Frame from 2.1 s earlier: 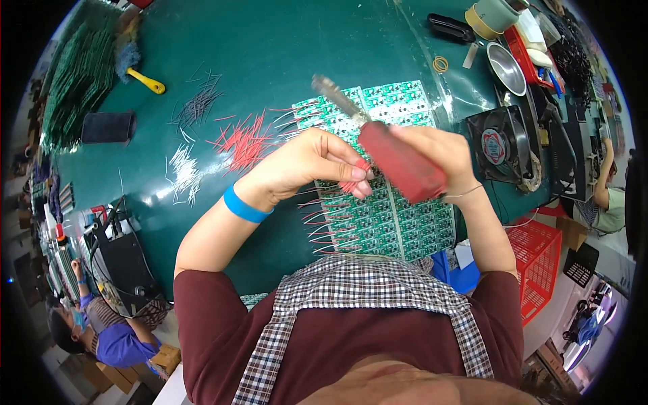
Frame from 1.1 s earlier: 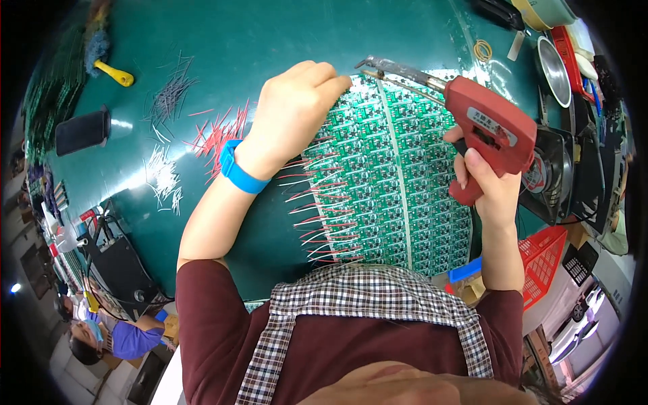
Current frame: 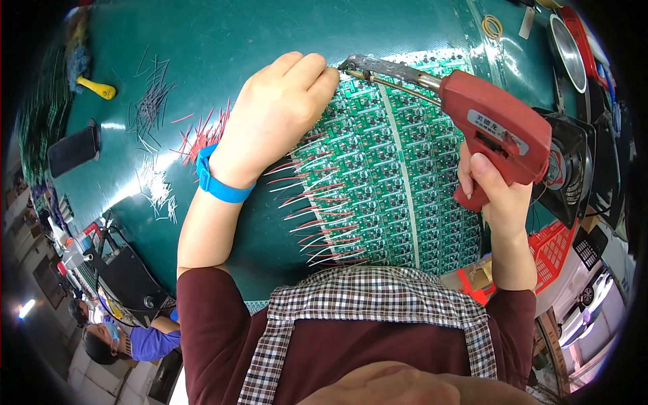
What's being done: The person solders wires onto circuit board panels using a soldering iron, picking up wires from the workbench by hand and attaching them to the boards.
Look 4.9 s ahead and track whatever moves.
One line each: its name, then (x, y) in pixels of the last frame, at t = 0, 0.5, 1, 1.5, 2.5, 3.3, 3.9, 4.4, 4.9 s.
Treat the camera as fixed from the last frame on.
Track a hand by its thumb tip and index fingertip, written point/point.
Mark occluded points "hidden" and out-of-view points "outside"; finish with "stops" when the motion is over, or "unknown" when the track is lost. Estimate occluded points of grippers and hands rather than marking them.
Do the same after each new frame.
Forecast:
red soldering gun: (484, 117) (508, 128) (497, 141) (490, 140) (580, 303) (488, 159) (487, 169) (475, 175) (482, 179)
left hand: (311, 95)/(329, 76) (314, 94)/(332, 74) (321, 104)/(332, 90) (324, 110)/(339, 92) (329, 93)/(343, 86) (329, 122)/(344, 104) (323, 120)/(337, 106) (317, 124)/(329, 111) (317, 126)/(327, 115)
right hand: (473, 153)/(471, 122) (495, 169)/(491, 120) (487, 177)/(483, 133) (478, 178)/(473, 149) (570, 299)/(582, 285) (465, 193)/(470, 151) (463, 205)/(465, 171) (450, 212)/(457, 170) (459, 215)/(464, 169)

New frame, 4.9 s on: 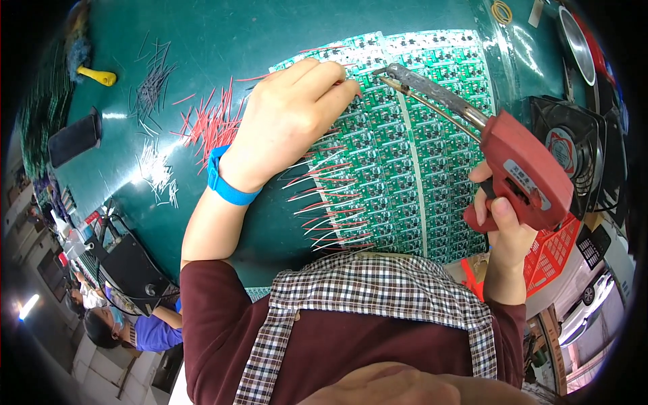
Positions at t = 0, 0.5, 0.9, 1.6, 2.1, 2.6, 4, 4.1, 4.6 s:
red soldering gun: (516, 160) (511, 173) (506, 172) (518, 185) (506, 192) (519, 202) (508, 225) stops
left hand: (336, 101)/(347, 88) (344, 127)/(367, 104) (343, 124)/(363, 105) (347, 132)/(367, 111) (348, 140)/(373, 119) (351, 141)/(378, 117) (355, 146)/(381, 130) (358, 143)/(385, 128) (369, 167)/(391, 150)
right hand: (496, 199)/(495, 150) (493, 211)/(490, 168) (488, 210)/(485, 174) (498, 223)/(496, 177) (490, 228)/(486, 190) (502, 239)/(503, 190) (489, 258)/(488, 212) (489, 262)/(488, 215) (483, 257)/(482, 227)

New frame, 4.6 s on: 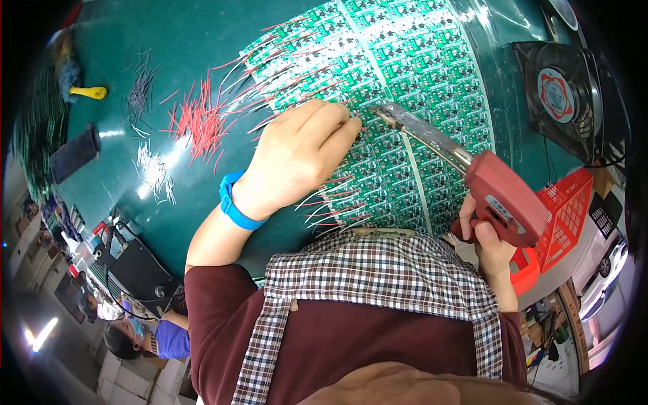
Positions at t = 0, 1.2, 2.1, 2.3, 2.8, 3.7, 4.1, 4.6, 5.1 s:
red soldering gun: (496, 188) (489, 205) (493, 219) (479, 228) (468, 216) (477, 219) (467, 216) (462, 215) (497, 194)
left hand: (337, 143)/(354, 124) (336, 150)/(359, 129) (333, 143)/(357, 125) (332, 138)/(353, 126) (333, 166)/(359, 144) (334, 156)/(355, 136) (339, 167)/(358, 148) (340, 163)/(359, 148) (341, 153)/(354, 134)
right hand: (473, 226)/(469, 194) (462, 240)/(466, 203) (462, 251)/(478, 198) (455, 256)/(463, 207) (440, 247)/(448, 208) (446, 249)/(467, 199) (440, 247)/(455, 197) (436, 244)/(450, 197) (476, 225)/(474, 190)

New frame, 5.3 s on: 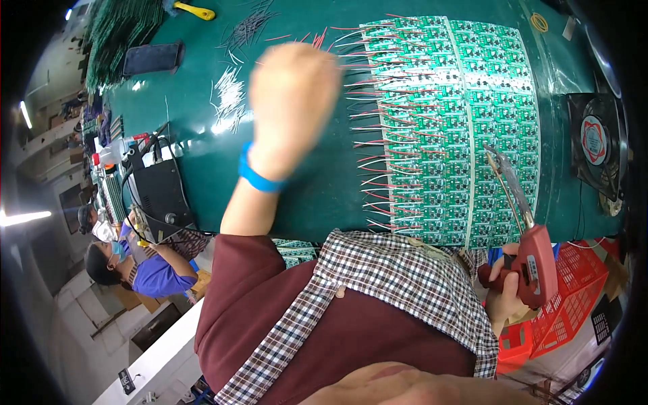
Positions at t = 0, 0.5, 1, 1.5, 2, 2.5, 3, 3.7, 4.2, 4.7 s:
red soldering gun: (536, 255) (531, 253) (532, 249) (531, 249) (526, 252) (509, 224) (510, 228) (516, 251) (511, 246) (499, 260)
small bunch of red wires: hidden (285, 65) (278, 55) (269, 48) (260, 48) (473, 220) (470, 219) (474, 238) (442, 152) hidden
left hand: (331, 70)/(331, 62) (287, 64)/(283, 58) (274, 49)/(279, 44) (256, 41)/(261, 34) (249, 43)/(257, 34) (466, 222)/(467, 225) (471, 217)/(474, 222) (460, 229)/(470, 225) (418, 163)/(440, 149) (412, 173)/(435, 156)
right hand: (513, 274)/(516, 246) (508, 272)/(517, 241) (508, 269)/(517, 239) (510, 269)/(514, 239) (502, 273)/(515, 239) (494, 242)/(528, 207) (497, 236)/(532, 216) (484, 259)/(518, 223) (489, 265)/(492, 236) (465, 278)/(493, 237)

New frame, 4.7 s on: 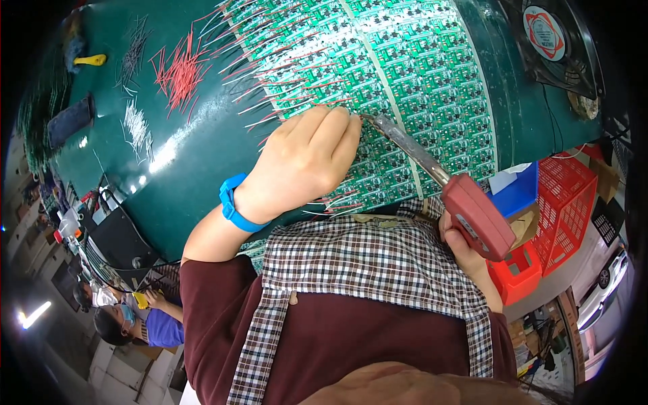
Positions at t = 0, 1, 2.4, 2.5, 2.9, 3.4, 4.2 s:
red soldering gun: (469, 207) (476, 207) (474, 212) (471, 213) (466, 215) (479, 217) (465, 219)
left hand: (334, 144)/(353, 118) (344, 149)/(365, 128) (346, 155)/(366, 137) (346, 157)/(365, 138) (346, 154)/(365, 137) (345, 153)/(363, 138) (351, 163)/(369, 151)
right hand: (436, 235)/(455, 184) (448, 236)/(458, 190) (455, 240)/(459, 192) (448, 241)/(455, 192) (440, 241)/(451, 194) (458, 247)/(462, 198) (447, 245)/(444, 225)

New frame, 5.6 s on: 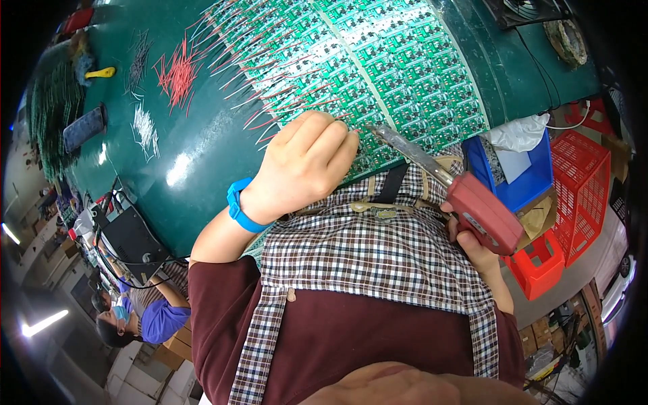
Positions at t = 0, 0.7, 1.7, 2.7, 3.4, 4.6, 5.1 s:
red soldering gun: (476, 204) (464, 200) (469, 201) (468, 207) (486, 203) (490, 207) (476, 216)
small bunch of red wires: hidden (351, 130) (356, 129) hidden hidden (350, 165) (347, 160)
right hand: (454, 237)/(459, 188) (443, 234)/(448, 189) (445, 231)/(449, 206) (444, 241)/(451, 193) (461, 239)/(461, 201) (469, 245)/(470, 193) (456, 249)/(460, 201)

